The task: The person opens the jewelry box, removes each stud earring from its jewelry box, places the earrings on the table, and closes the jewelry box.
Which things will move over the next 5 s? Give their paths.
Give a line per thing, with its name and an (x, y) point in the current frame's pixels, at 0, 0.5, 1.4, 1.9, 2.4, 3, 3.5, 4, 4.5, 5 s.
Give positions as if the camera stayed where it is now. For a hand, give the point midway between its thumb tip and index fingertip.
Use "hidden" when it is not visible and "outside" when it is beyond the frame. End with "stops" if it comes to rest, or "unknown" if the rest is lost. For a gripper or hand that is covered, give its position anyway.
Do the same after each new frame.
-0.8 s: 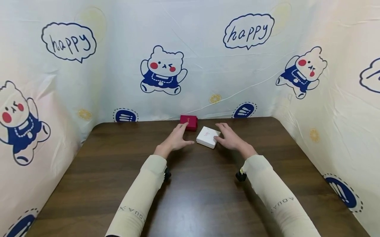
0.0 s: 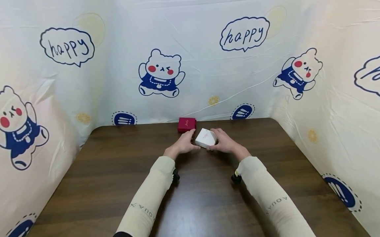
white jewelry box lid: (206, 137) (206, 138) (204, 140) (202, 141) (197, 144) (195, 146) stops
left hand: (192, 138) (195, 140) (195, 141) (192, 142) (187, 144) (183, 147) stops
right hand: (204, 138) (203, 140) (202, 142) (199, 144) (195, 146) (192, 147) (190, 147) stops

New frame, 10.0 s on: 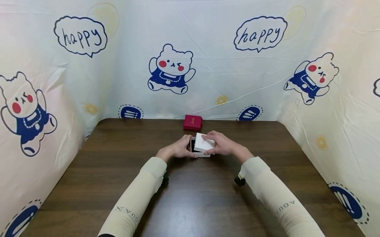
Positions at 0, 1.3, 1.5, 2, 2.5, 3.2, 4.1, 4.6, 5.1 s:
white jewelry box lid: (204, 142) (208, 143) (209, 143) (212, 143) (215, 142) (217, 141) (222, 139) (225, 140) (229, 141)
right hand: (197, 144) (202, 145) (203, 145) (205, 145) (209, 144) (211, 143) (217, 141) (221, 142) (224, 143)

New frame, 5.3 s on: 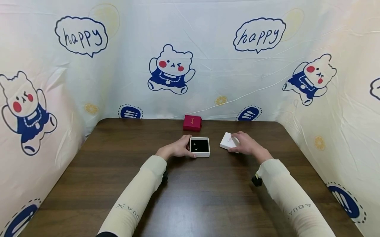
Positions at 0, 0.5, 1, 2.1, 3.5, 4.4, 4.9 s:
right hand: (225, 143) (226, 143) (226, 143) (220, 145) (202, 144) (193, 146) (191, 148)

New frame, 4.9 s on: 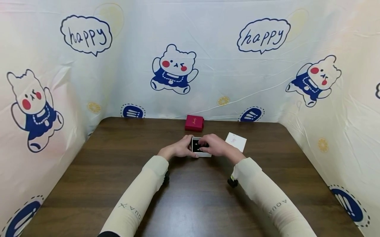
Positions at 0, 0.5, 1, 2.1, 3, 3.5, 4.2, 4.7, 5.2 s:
small stud earring: (198, 147) (198, 147) (198, 148) (199, 148) (200, 147) (200, 147) (202, 147) (203, 147) (206, 148)

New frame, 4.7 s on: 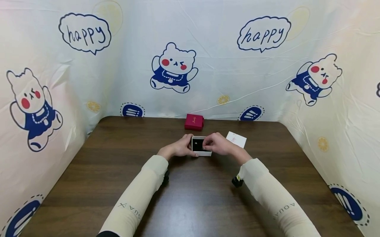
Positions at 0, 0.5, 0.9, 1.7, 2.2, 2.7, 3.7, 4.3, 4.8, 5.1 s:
small stud earring: (203, 146) (206, 147) (207, 148) (201, 163) (199, 168) (201, 171) stops
right hand: (198, 148) (200, 149) (201, 150) (196, 164) (195, 169) (195, 172) (195, 159) (195, 152) (195, 145) (194, 144)

